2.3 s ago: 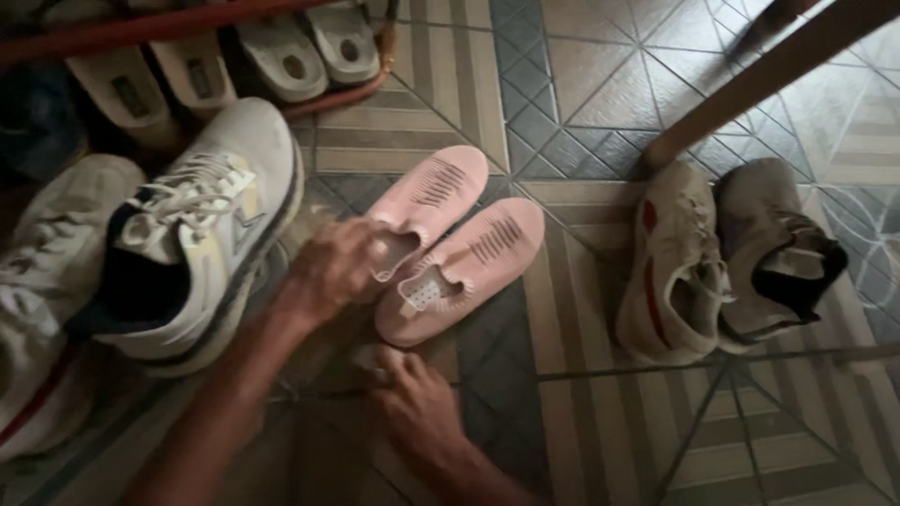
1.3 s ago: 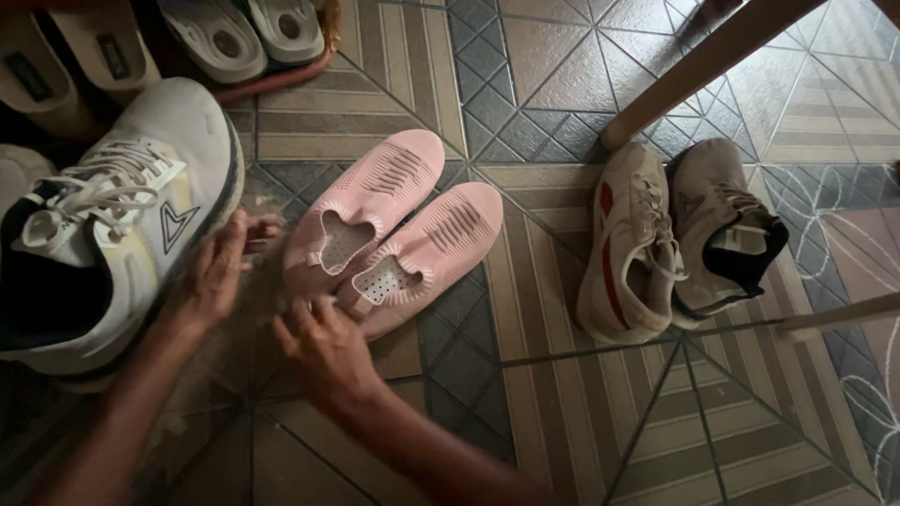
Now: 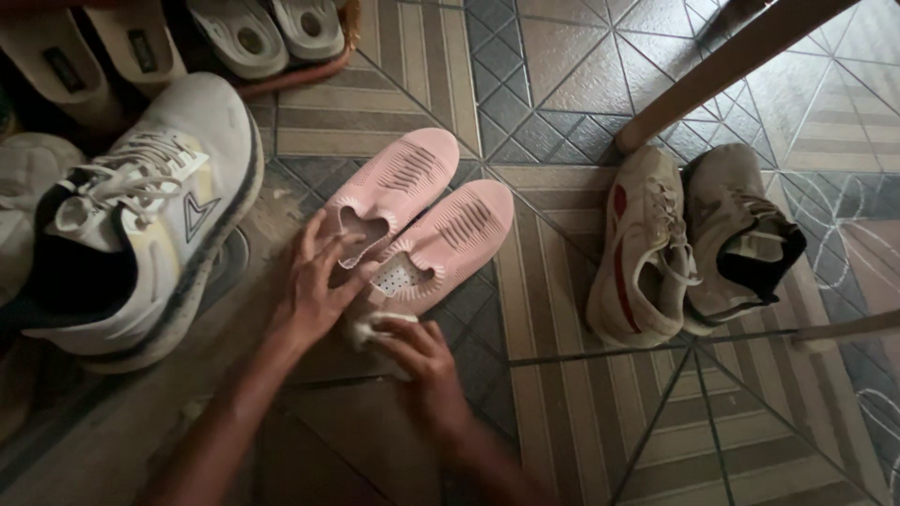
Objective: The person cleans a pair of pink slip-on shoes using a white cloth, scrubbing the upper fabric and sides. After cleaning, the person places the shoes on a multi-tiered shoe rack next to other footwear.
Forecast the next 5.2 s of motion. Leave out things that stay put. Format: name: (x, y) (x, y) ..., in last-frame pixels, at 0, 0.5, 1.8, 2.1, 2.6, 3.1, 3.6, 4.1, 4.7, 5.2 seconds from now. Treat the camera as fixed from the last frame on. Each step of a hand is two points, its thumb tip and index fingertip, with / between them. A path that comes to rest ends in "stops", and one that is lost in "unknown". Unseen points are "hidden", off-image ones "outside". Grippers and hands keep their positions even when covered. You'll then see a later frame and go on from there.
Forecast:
pink slip-on shoe: (387, 197) (384, 194) (380, 189) (380, 185) (374, 187) (369, 188) (373, 183) stops
white cloth: (377, 330) (429, 311) (407, 247) (436, 234) (453, 257) (450, 218) (435, 195) (464, 200) (475, 224) (465, 232)
left hand: (372, 269)/(357, 234) (375, 279)/(357, 239) (370, 268)/(349, 232) (370, 269)/(350, 232) (371, 270)/(344, 224) (368, 267)/(341, 224) (362, 259)/(331, 228) (358, 259)/(331, 230) stops
right hand: (399, 372)/(368, 340) (432, 338)/(435, 306) (425, 263)/(392, 251) (458, 253)/(441, 237) (456, 272)/(452, 245) (458, 238)/(447, 200) (443, 204)/(432, 193) (469, 213)/(455, 190) (493, 243)/(474, 209) (468, 253)/(462, 221)

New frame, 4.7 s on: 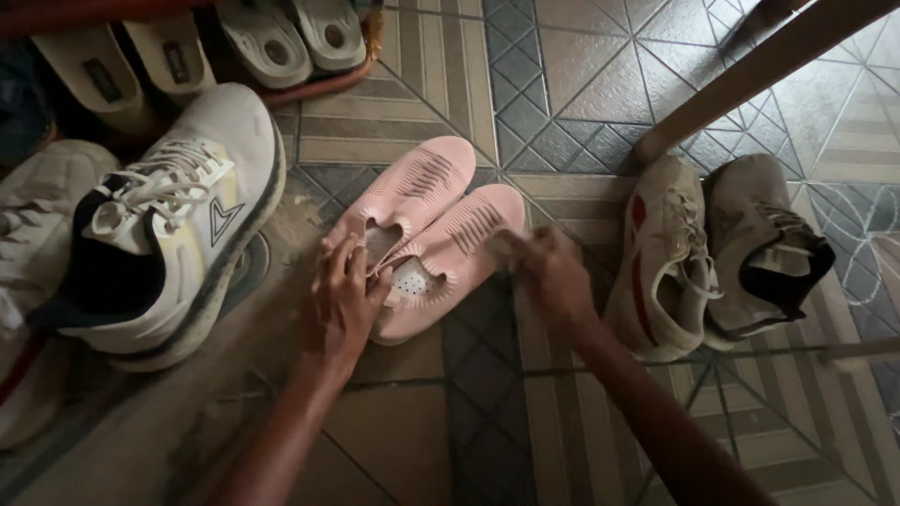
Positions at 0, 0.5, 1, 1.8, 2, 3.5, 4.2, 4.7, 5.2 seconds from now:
pink slip-on shoe: (405, 201) (405, 200) (406, 198) (424, 188) (425, 187) (406, 204) stops
white cloth: (503, 247) (494, 254) (477, 261) (356, 197) (355, 184) (512, 243) (520, 237) (462, 232) (528, 237)
right hand: (520, 266)/(503, 233) (495, 276)/(491, 243) (476, 275)/(475, 250) (368, 223)/(353, 209) (370, 204)/(353, 203) (516, 264)/(502, 231) (523, 262)/(516, 232) (478, 248)/(468, 213) (523, 260)/(521, 225)

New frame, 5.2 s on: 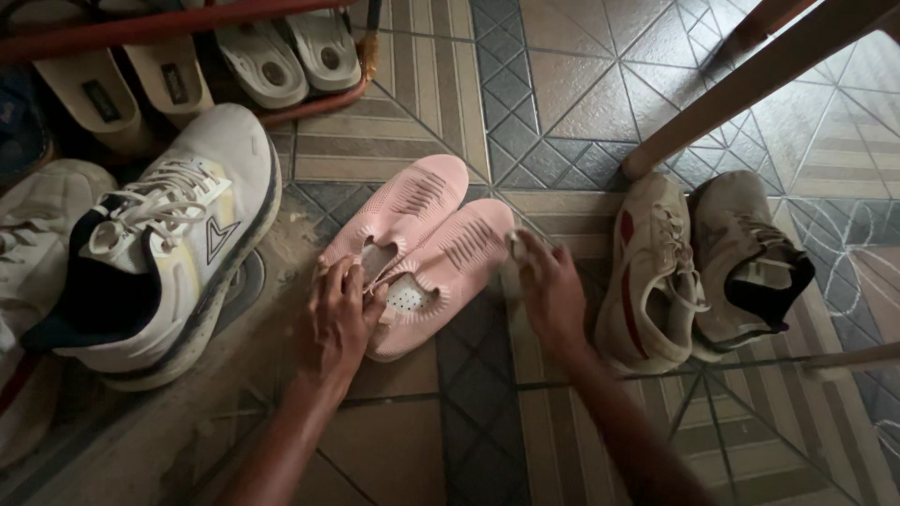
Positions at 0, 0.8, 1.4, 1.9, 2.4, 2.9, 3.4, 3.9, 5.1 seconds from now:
pink slip-on shoe: (398, 218) (412, 220) (414, 239) (408, 240) (409, 241) (406, 243) (406, 244) (408, 243) (373, 218)
pink slip-on shoe: (440, 275) (440, 275) (440, 275) (459, 297) (458, 298) (451, 298) (450, 300) (450, 299) (439, 251)
white cloth: (517, 246) (538, 326) (541, 366) (514, 377) stops
left hand: (381, 291)/(355, 263) (377, 283)/(359, 261) (369, 275)/(353, 257) (371, 280)/(343, 260) (373, 288)/(345, 256) (375, 290)/(345, 257) (378, 288)/(347, 251) (368, 278)/(345, 253) (342, 261)/(331, 240)
right hand: (514, 268)/(512, 235) (532, 353)/(535, 314) (446, 352)/(477, 308) (427, 337)/(443, 310) (428, 330)/(435, 331) (421, 323)/(459, 321) (412, 328)/(471, 318) (428, 324)/(480, 316) (441, 280)/(459, 272)

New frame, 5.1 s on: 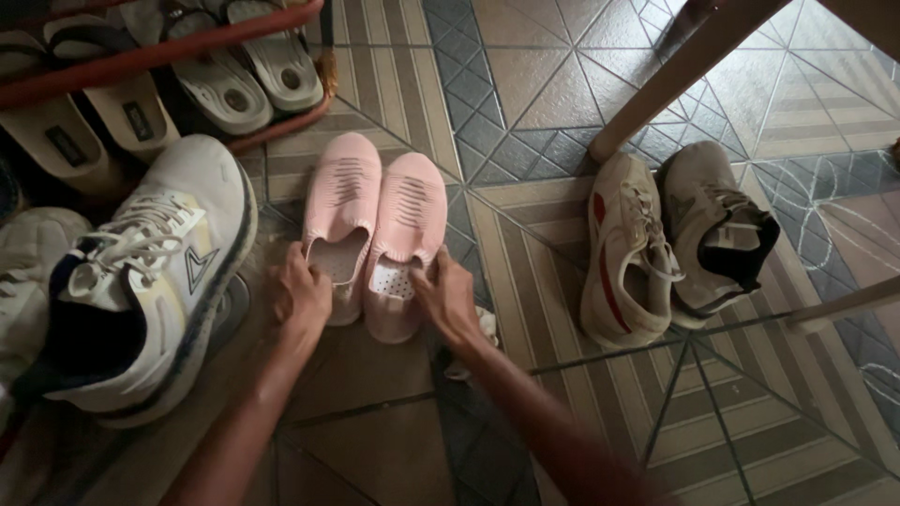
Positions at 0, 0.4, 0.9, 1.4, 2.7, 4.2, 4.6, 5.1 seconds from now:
pink slip-on shoe: (340, 222) (330, 221) (329, 202) (330, 196) (332, 210) (213, 188) (116, 131) outside
pink slip-on shoe: (405, 242) (398, 227) (398, 206) (399, 201) (398, 218) (326, 57) outside outside
left hand: (316, 268)/(302, 250) (328, 267)/(316, 250) (365, 249)/(341, 221) (366, 246)/(351, 237) (317, 247)/(303, 245) (155, 237)/(162, 235) (15, 176)/(0, 194) outside
right hand: (412, 271)/(431, 261) (421, 237)/(428, 235) (379, 267)/(385, 226) (380, 262)/(385, 224) (416, 248)/(438, 243) (405, 87)/(414, 147) (419, 6)/(435, 92) outside

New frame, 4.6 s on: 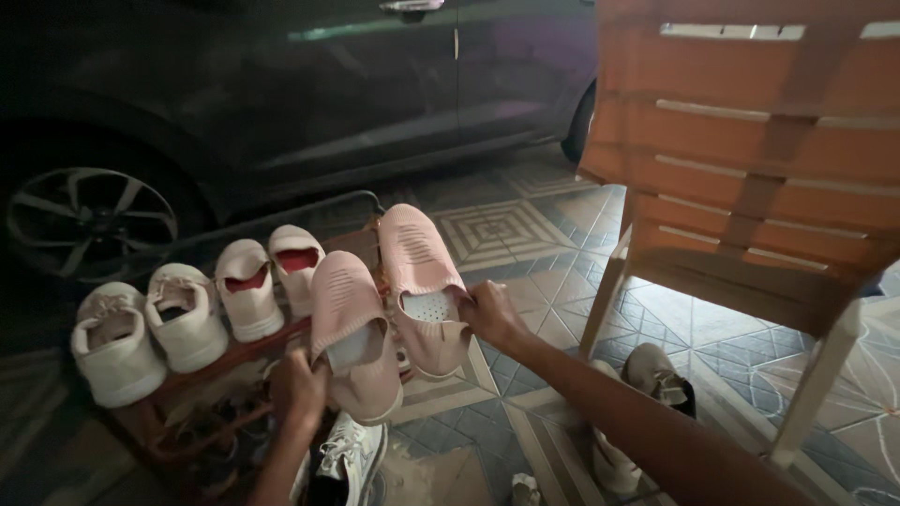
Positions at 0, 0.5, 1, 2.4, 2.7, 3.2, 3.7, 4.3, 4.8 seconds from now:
pink slip-on shoe: (353, 335) (318, 301) (303, 213) (258, 39) (263, 37) (255, 40) (264, 33) (286, 32) (282, 27)
pink slip-on shoe: (423, 288) (415, 265) (418, 202) (416, 54) (411, 70) (419, 68) (419, 51) (413, 47) (417, 39)
left hand: (327, 354)/(316, 361) (288, 330)/(281, 334) (265, 238)/(254, 234) (211, 77)/(203, 73) (213, 67)/(212, 67) (201, 77)/(199, 79) (206, 91)/(207, 68) (237, 82)/(236, 65) (221, 88)/(229, 62)
right hand: (455, 293)/(463, 313) (455, 269)/(464, 291) (452, 209)/(457, 235) (449, 85)/(449, 117) (452, 101)/(448, 124) (462, 103)/(457, 122) (459, 87)/(453, 108) (460, 86)/(452, 104) (462, 84)/(459, 108)

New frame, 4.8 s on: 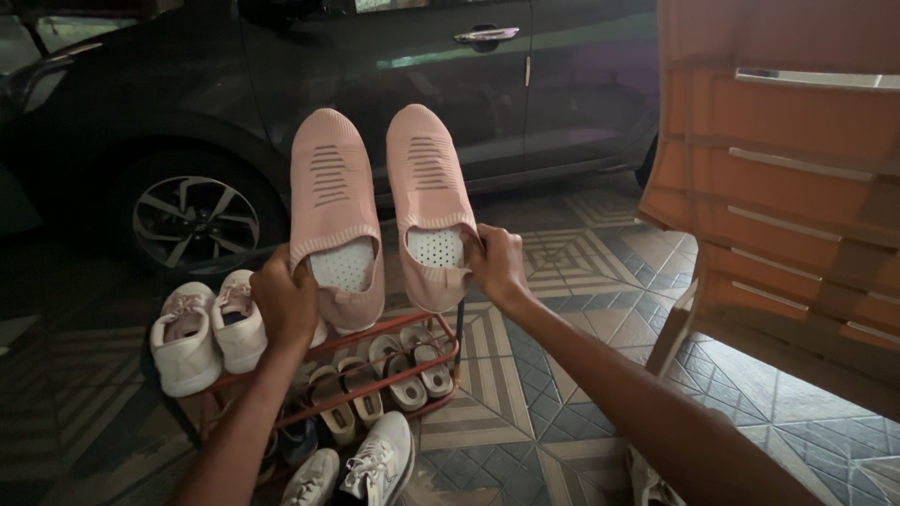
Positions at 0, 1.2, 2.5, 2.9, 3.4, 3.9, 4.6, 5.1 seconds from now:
pink slip-on shoe: (336, 219) (345, 223) (415, 258) (412, 260) (406, 264) (401, 266) (397, 246) (397, 245)
pink slip-on shoe: (429, 207) (432, 216) (465, 258) (455, 256) (446, 256) (439, 263) (432, 244) (434, 243)
left hand: (297, 265)/(302, 246) (308, 266)/(317, 254) (394, 256)/(389, 257) (395, 260)/(389, 260) (389, 263)/(389, 262) (382, 260)/(379, 258) (421, 277)/(386, 253) (417, 269)/(387, 258)
right hand: (465, 232)/(466, 248) (469, 238)/(467, 254) (488, 251)/(491, 256) (467, 244)/(476, 249) (457, 244)/(468, 251) (448, 251)/(458, 256) (433, 272)/(442, 236) (433, 266)/(451, 242)

